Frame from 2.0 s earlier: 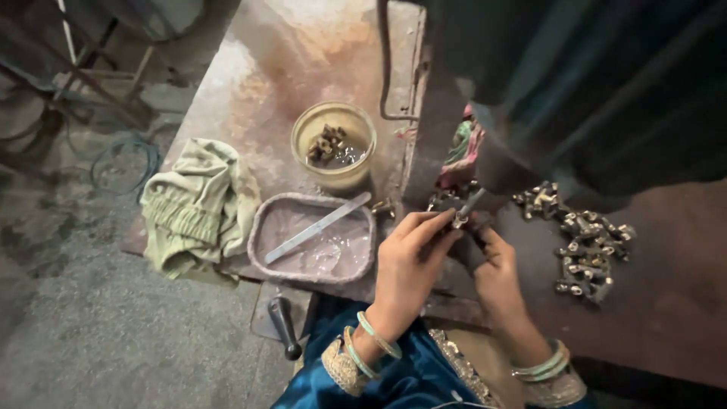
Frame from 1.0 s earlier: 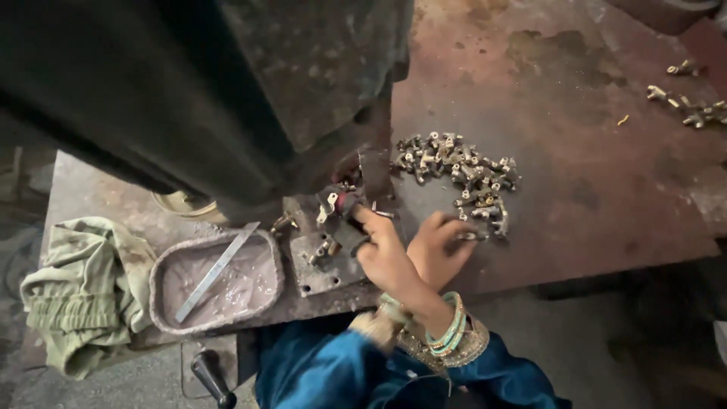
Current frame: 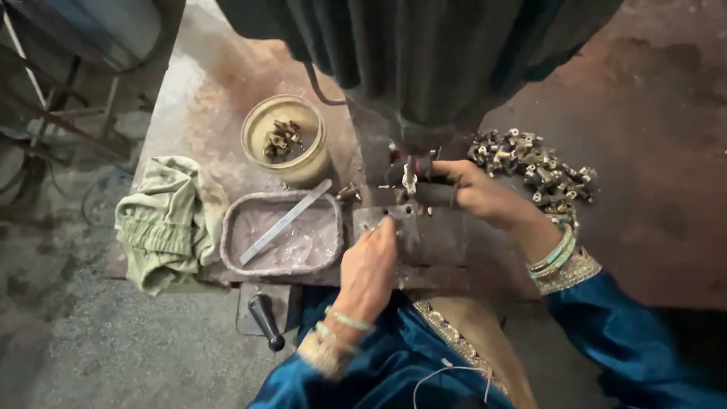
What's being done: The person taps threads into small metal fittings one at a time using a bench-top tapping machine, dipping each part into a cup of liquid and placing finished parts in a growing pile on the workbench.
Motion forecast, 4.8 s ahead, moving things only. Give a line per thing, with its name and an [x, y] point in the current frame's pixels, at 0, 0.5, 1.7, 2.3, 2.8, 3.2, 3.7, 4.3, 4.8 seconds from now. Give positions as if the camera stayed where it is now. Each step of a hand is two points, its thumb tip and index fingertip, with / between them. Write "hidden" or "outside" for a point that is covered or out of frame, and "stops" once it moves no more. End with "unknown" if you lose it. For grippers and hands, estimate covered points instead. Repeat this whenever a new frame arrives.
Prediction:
dark-handled pliers: [428, 184] [429, 186] [427, 194] [419, 197] [420, 197] [426, 196] [424, 202] [436, 226] [414, 237]
small metal fitting: [409, 177] [413, 175] [416, 178] [407, 183] [408, 181] [412, 181] [412, 185] [412, 215] hidden
small metal fitting: [381, 221] [381, 221] [381, 221] [381, 221] [381, 221] [378, 232] [374, 244] hidden hidden
small metal fitting: [404, 240] [384, 225] stops
small metal pin: hidden hidden hidden [344, 242] [381, 248] hidden hidden hidden hidden
left hand: [384, 248]/[388, 235] [476, 207]/[479, 197] [322, 242]/[319, 234] [335, 258]/[336, 245] [381, 263]/[378, 252] [374, 238]/[374, 214] [368, 255]/[361, 231] [376, 243]/[388, 217] [320, 212]/[318, 191]
right hand: [427, 195]/[400, 176] [434, 202]/[414, 171] [422, 197]/[413, 170] [415, 202]/[406, 175] [416, 203]/[405, 182] [418, 200]/[407, 183] [423, 211]/[408, 191] [445, 235]/[429, 207] [444, 263]/[418, 237]

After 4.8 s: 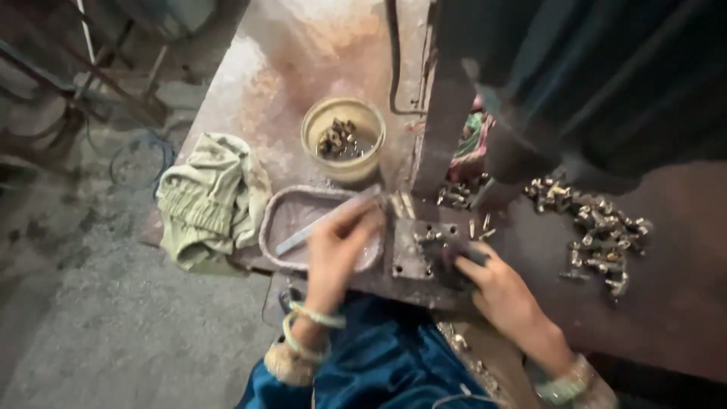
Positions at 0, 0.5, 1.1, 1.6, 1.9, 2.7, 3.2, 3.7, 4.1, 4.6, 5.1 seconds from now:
dark-handled pliers: [457, 261] [473, 232] [483, 212] [487, 205] [477, 213] [486, 209] [480, 205] [481, 227] [482, 226] [477, 223] [478, 219]
small metal fitting: hidden [462, 214] [455, 201] [463, 197] [451, 207] [464, 198] [462, 191] [473, 208] [475, 208] [468, 204] [470, 200]
small metal fitting: [428, 237] [428, 237] [428, 237] [428, 237] [428, 237] [428, 237] [428, 237] [428, 237] [428, 237] [428, 237] [415, 249]
small metal fitting: hidden hidden hidden [516, 319] [478, 303] [464, 259] [433, 253] stops
small metal pin: hidden hidden hidden hidden hidden [510, 261] [450, 254] [401, 248] [368, 244] [423, 264] hidden
left hand: [377, 221]/[378, 200] [462, 232]/[454, 202] [543, 286]/[557, 273] [509, 325]/[514, 323] [474, 309]/[483, 294] [456, 286]/[475, 264] [495, 298]/[499, 286] [356, 255]/[360, 242] [356, 248]/[358, 242] [413, 281]/[413, 266] [415, 251]/[425, 234]
right hand: [482, 294]/[461, 262] [463, 242]/[462, 211] [488, 245]/[493, 211] [482, 215]/[470, 188] [473, 225]/[450, 201] [477, 219]/[459, 194] [484, 237]/[473, 205] [475, 230]/[468, 211] [474, 237]/[467, 211] [474, 231]/[466, 199] [472, 226]/[464, 203]

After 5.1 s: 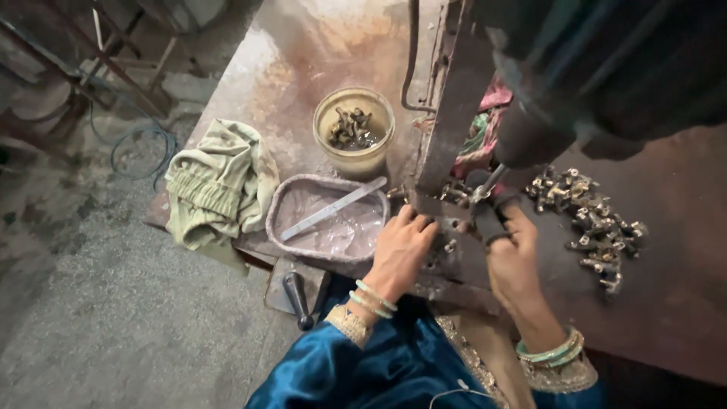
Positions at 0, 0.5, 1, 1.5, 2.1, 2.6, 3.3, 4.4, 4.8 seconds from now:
dark-handled pliers: [487, 212] [484, 220] [471, 256] [453, 252] [478, 228] [476, 216] [484, 198] [488, 220] [486, 214]
small metal fitting: [479, 194] [474, 199] [457, 241] hidden hidden hidden hidden hidden hidden
small metal fitting: [422, 243] [410, 254] hidden hidden [471, 205] [455, 199] [454, 193] [477, 200] [479, 198]
small metal fitting: hidden hidden hidden hidden hidden hidden [489, 271] [438, 243] [438, 243]
left hand: [424, 243]/[434, 227] [415, 262]/[409, 239] [438, 252]/[459, 229] [381, 206]/[372, 186] [469, 213]/[470, 184] [576, 255]/[581, 244] [489, 285]/[495, 259] [406, 271]/[419, 258] [366, 237]/[369, 228]
right hand: [481, 219]/[475, 196] [480, 225]/[471, 201] [478, 281]/[475, 251] [473, 287]/[455, 255] [478, 239]/[477, 213] [478, 228]/[482, 194] [484, 212]/[463, 187] [483, 233]/[477, 209] [484, 234]/[482, 202]

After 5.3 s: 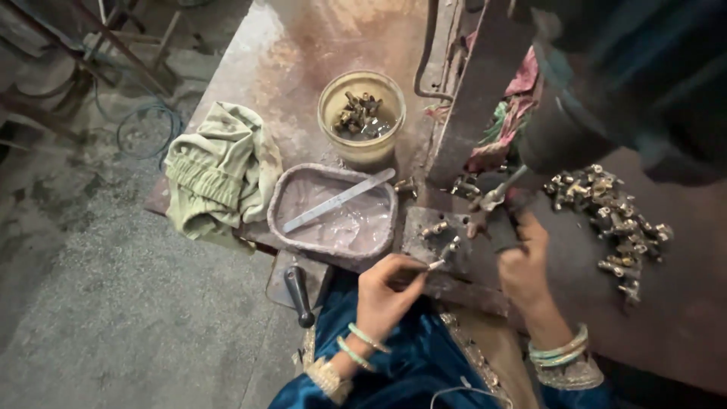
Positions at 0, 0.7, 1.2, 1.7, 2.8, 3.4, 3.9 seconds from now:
dark-handled pliers: [501, 219] [500, 217] [503, 216] [489, 236] [495, 235] [487, 226] [508, 214]
small metal fitting: [492, 199] [492, 196] [496, 193] [478, 209] hidden hidden hidden
small metal fitting: [434, 229] [425, 236] [418, 240] hidden [487, 212] [456, 208] [471, 200]
left hand: [423, 276]/[420, 267] [437, 240]/[442, 215] [420, 254]/[414, 229] [455, 234]/[481, 207] [488, 226]/[485, 194] [509, 233]/[505, 211] [522, 309]/[527, 296]
right hand: [499, 231]/[494, 206] [496, 225]/[489, 201] [497, 235]/[487, 204] [492, 247]/[483, 213] [486, 246]/[482, 210] [498, 241]/[497, 208] [502, 220]/[494, 192]

